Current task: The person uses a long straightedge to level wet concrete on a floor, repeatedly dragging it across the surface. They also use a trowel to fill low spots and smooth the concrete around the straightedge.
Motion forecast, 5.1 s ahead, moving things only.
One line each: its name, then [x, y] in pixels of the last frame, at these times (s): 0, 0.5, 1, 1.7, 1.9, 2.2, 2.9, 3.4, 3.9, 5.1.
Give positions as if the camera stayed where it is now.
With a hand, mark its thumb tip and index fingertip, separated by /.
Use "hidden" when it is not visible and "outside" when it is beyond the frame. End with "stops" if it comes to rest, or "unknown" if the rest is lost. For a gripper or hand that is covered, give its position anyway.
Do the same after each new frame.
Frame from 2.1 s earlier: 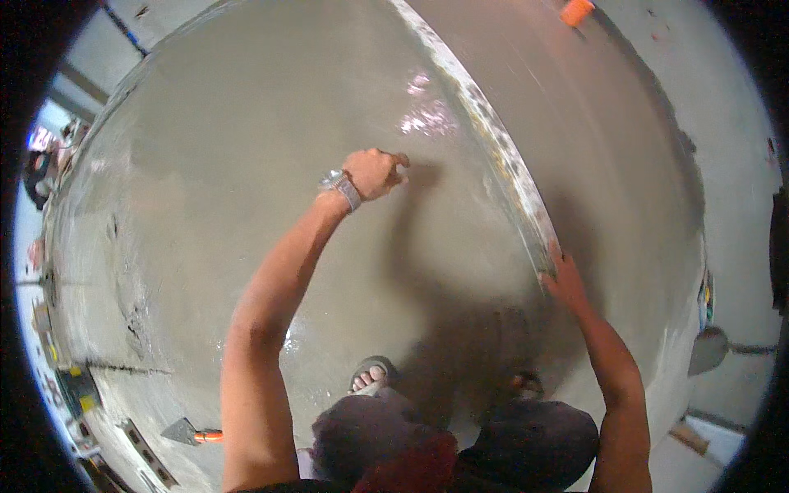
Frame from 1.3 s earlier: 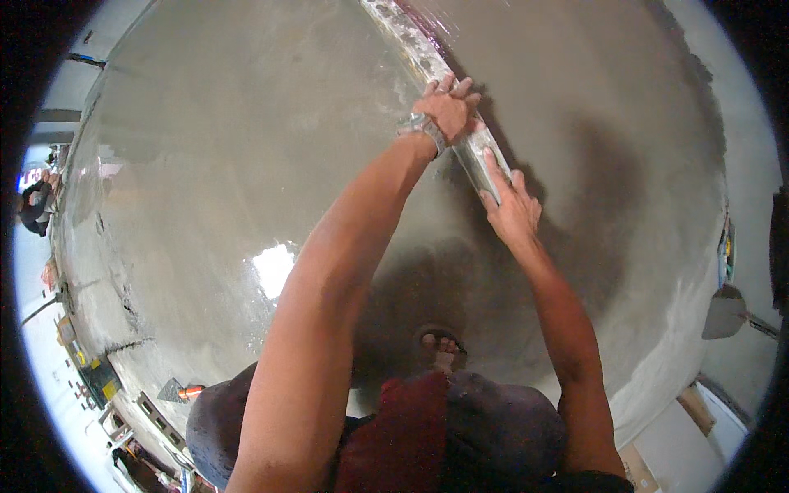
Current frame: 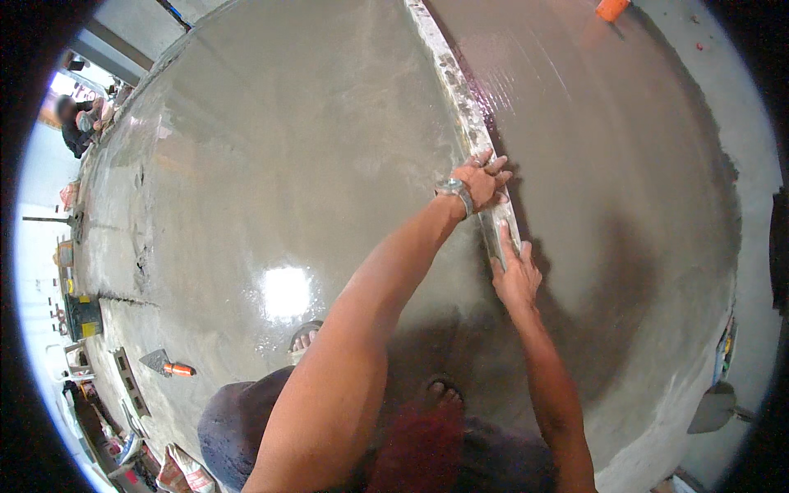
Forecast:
long metal straightedge: [462, 101] [468, 133] [466, 147] [455, 136] [458, 149] [462, 157] [459, 151] [455, 150] [435, 105] [441, 153]
left hand: [503, 200]/[507, 174] [497, 203]/[502, 177] [495, 214]/[500, 186] [486, 212]/[492, 183] [431, 165]/[432, 136] [264, 254]/[263, 227] [341, 378]/[337, 356] [344, 381]/[342, 357] [306, 375]/[301, 354] [293, 380]/[291, 362]
right hand: [497, 265]/[506, 225] [492, 268]/[500, 229] [485, 279]/[496, 239] [478, 276]/[487, 235] [476, 262]/[484, 219] [480, 267]/[486, 222] [473, 266]/[480, 222] [470, 268]/[475, 223] [469, 273]/[475, 228] [466, 287]/[469, 243]

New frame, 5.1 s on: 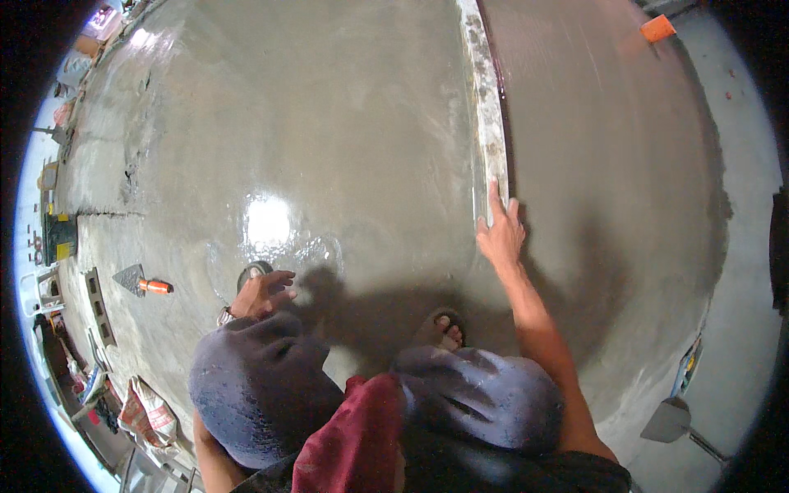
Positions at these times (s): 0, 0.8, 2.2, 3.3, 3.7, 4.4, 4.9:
long metal straightedge: [487, 94] [481, 102] [463, 105] [450, 82] [451, 62] [453, 72] [449, 80]
left hand: [290, 293]/[289, 275] [291, 291]/[291, 274] [270, 289]/[268, 281] [284, 299]/[283, 293] [279, 286]/[278, 283] stops
right hand: [483, 224]/[496, 180] [474, 223]/[489, 179] [462, 231]/[474, 190] [446, 193]/[483, 172] [452, 197]/[483, 169] [452, 198]/[478, 168] [447, 203]/[474, 173]

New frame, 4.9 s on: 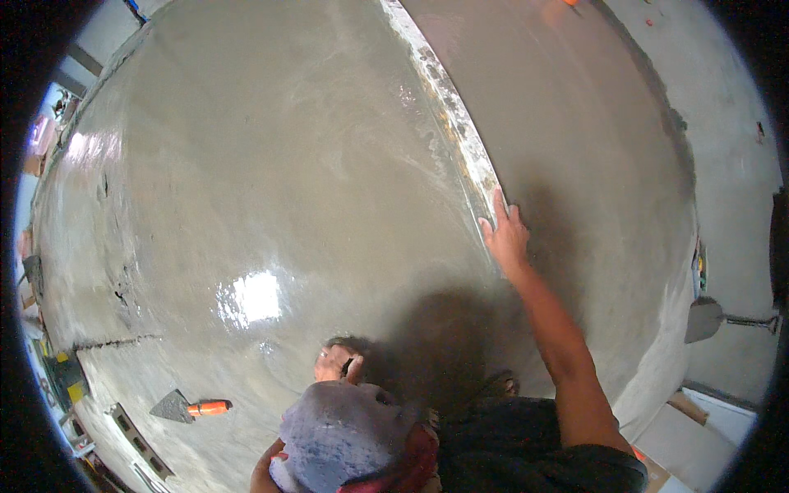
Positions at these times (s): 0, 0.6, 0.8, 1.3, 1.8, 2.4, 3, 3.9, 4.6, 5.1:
long metal straightedge: [449, 106] [445, 96] [438, 94] [433, 93] [431, 94] [419, 94] [418, 96] [418, 117] [406, 106] [398, 101]
right hand: [483, 221]/[499, 186] [481, 220]/[498, 186] [477, 214]/[492, 179] [474, 223]/[489, 187] [471, 225]/[488, 189] [466, 224]/[480, 187] [466, 227]/[479, 190] [454, 235]/[467, 196] [448, 236]/[461, 197] [440, 231]/[452, 192]

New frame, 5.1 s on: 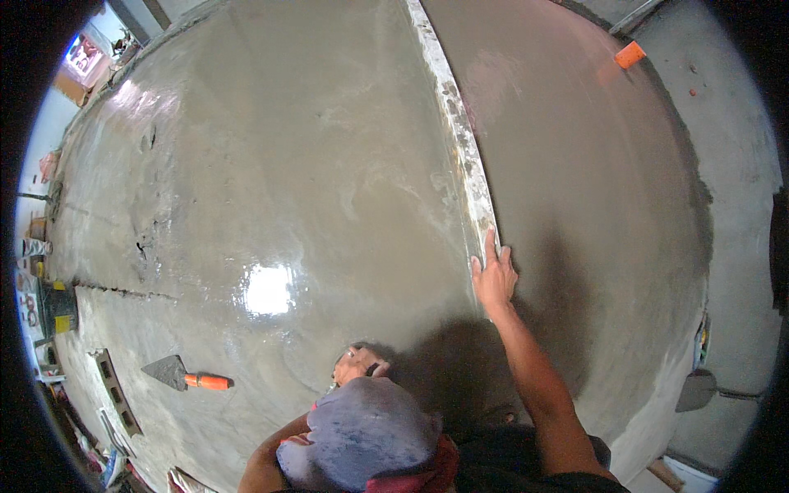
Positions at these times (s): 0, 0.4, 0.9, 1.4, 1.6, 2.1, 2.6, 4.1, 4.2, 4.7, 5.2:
long metal straightedge: [462, 138] [463, 139] [456, 135] [457, 142] [455, 141] [449, 145] [447, 153] [432, 157] [433, 157] [422, 148] [416, 144]
right hand: [476, 264]/[494, 230] [476, 267]/[495, 233] [470, 258]/[488, 223] [469, 270]/[487, 235] [468, 269]/[486, 233] [460, 265]/[478, 229] [456, 270]/[473, 232] [439, 268]/[455, 229] [438, 270]/[454, 231] [437, 277]/[451, 239] [430, 277]/[444, 237]

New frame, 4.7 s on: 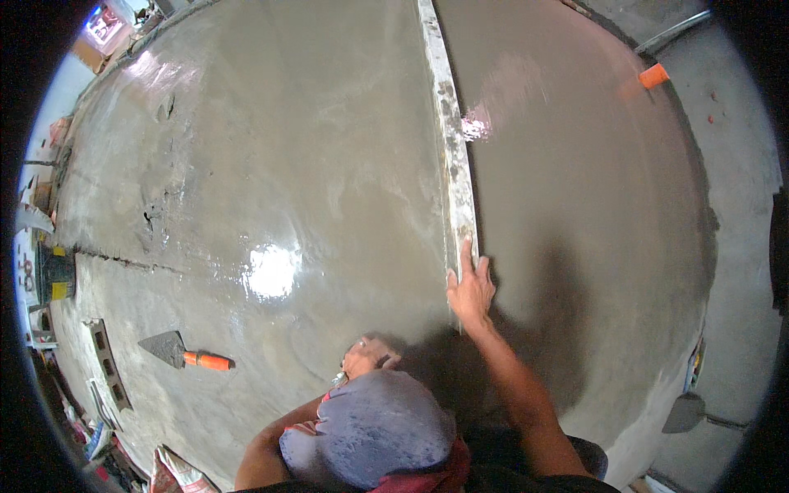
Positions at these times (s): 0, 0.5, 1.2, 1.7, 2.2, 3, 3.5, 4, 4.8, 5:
long metal straightedge: [452, 145] [448, 140] [437, 141] [430, 139] [430, 136] [429, 154] [419, 157] [424, 132] [421, 117] [419, 120]
left hand: [396, 362]/[391, 355] [394, 363]/[391, 357] [395, 360]/[390, 354] [396, 363]/[390, 357] [398, 362]/[392, 356] [388, 356]/[385, 353] [366, 375]/[356, 377] [332, 384]/[328, 376] [338, 387]/[338, 379] [340, 389]/[340, 381]
right hand: [453, 274]/[472, 238] [447, 273]/[466, 235] [436, 277]/[454, 236] [430, 274]/[446, 233] [427, 269]/[443, 227] [408, 275]/[429, 237] [395, 267]/[418, 232] [411, 266]/[436, 230] [427, 218]/[446, 185] [424, 214]/[443, 179]

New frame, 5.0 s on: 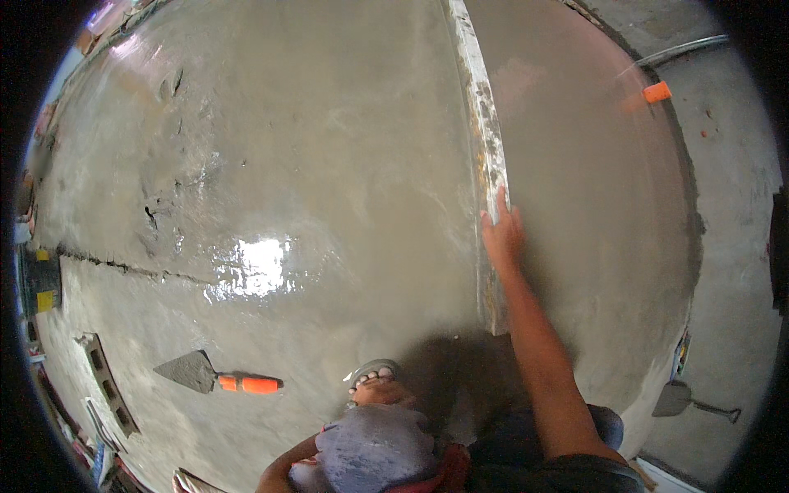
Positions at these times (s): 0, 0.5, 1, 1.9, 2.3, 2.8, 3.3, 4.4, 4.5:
long metal straightedge: [486, 126] [489, 152] [486, 149] [472, 139] [466, 116] [461, 100] [461, 99] [468, 132] [469, 132]
orange-handled trowel: [216, 377] [216, 377] [216, 377] [216, 377] [216, 377] [147, 300] [128, 244] [236, 202] [294, 208]
left hand: [398, 394]/[397, 386] [403, 399]/[403, 390] [404, 399]/[404, 391] [385, 393]/[382, 386] [253, 379]/[260, 386] [178, 328]/[174, 332] [141, 256]/[135, 266] [223, 256]/[226, 261] [278, 263]/[279, 262]
right hand: [486, 218]/[505, 186] [485, 218]/[504, 187] [480, 207]/[496, 175] [468, 195]/[486, 164] [472, 191]/[488, 162] [477, 191]/[491, 162] [482, 197]/[497, 167] [463, 190]/[481, 166] [464, 186]/[479, 166]

